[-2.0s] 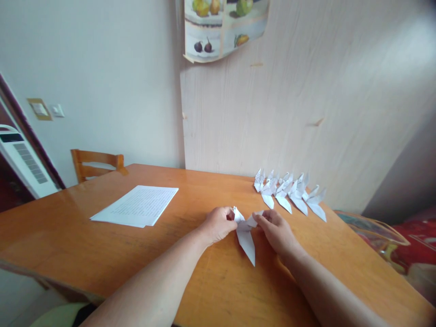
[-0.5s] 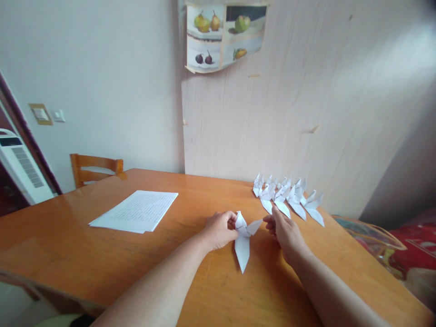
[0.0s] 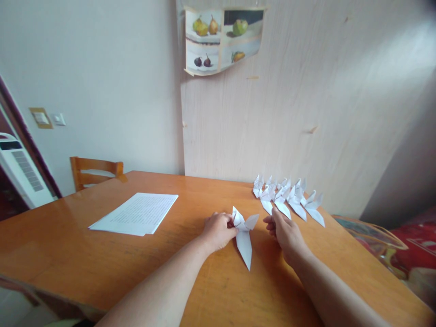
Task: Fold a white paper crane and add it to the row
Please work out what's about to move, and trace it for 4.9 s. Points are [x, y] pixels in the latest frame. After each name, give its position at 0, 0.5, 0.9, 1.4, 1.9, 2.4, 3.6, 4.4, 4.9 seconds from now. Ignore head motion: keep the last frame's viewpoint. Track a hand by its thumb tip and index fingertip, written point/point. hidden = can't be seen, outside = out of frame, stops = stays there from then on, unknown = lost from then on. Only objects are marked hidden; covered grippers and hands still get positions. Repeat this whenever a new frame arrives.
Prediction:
white paper crane: [243, 232] [242, 233] [239, 225] [236, 220] [238, 221] [242, 210] hidden [250, 196] [250, 197]
left hand: [238, 232]/[238, 230] [238, 235]/[235, 232] [237, 226]/[242, 220] [237, 223]/[238, 222] [238, 223]/[240, 217] [243, 209]/[243, 206] unknown
right hand: [273, 207]/[266, 221] [273, 207]/[266, 221] [271, 209]/[265, 222] [271, 209]/[264, 221] [265, 219]/[265, 228] [263, 222]/[262, 231] stops

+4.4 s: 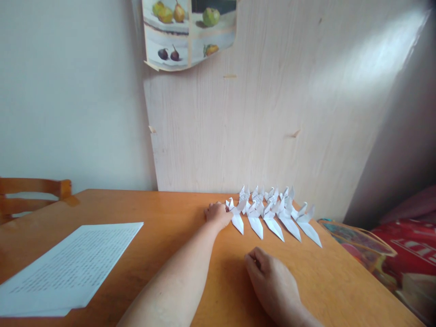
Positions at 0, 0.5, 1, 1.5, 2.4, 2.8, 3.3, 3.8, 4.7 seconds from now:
white paper crane: [236, 213] [236, 214] [238, 228] [241, 247] [242, 253] stops
right hand: [251, 257]/[254, 273] [251, 258]/[253, 273] [250, 257]/[252, 270] [255, 255]/[251, 246] [248, 255]/[246, 257] [247, 252]/[245, 257] [252, 257]/[249, 253] [254, 242]/[251, 235] [261, 245]/[253, 222]

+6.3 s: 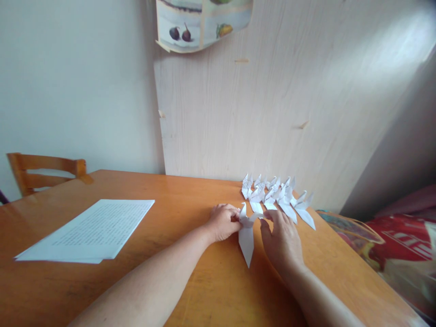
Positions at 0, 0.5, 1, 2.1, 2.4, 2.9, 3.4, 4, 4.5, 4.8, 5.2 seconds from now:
white paper crane: [246, 226] [246, 223] [245, 221] [244, 222] [244, 220] [244, 219] [243, 219] [237, 209] [239, 199] [241, 199] [243, 199]
right hand: [265, 221]/[264, 217] [263, 223]/[259, 216] [260, 225]/[257, 214] [262, 232]/[253, 205] [259, 234]/[255, 208] [261, 233]/[260, 205] [264, 227]/[263, 205] [259, 232]/[254, 220] stops

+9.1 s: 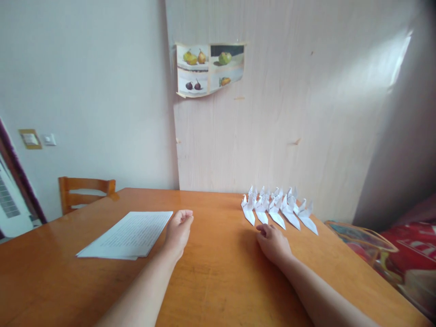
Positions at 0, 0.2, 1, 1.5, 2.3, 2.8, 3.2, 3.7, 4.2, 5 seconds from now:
left hand: [193, 216]/[192, 214] [192, 216]/[191, 214] [188, 216]/[188, 214] [188, 217]/[188, 216] [182, 216]/[181, 215] [168, 216]/[165, 217] unknown

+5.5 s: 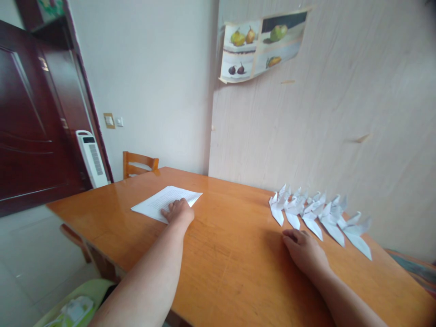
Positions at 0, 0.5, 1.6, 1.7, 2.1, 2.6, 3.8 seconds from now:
white printed paper sheet: [170, 203] [172, 204] [203, 206] [207, 206] [226, 214] [225, 217] [247, 238]
left hand: [185, 209]/[186, 205] [186, 207]/[187, 205] [215, 200]/[217, 201] [220, 201]/[222, 203] [236, 212]/[238, 216] [223, 217]/[223, 214] [240, 238]/[245, 231]
right hand: [287, 237]/[283, 235] [287, 237]/[284, 235] [287, 237]/[283, 236] [287, 237]/[283, 235] [286, 237]/[282, 235] [286, 238]/[282, 236] [258, 256]/[257, 235]

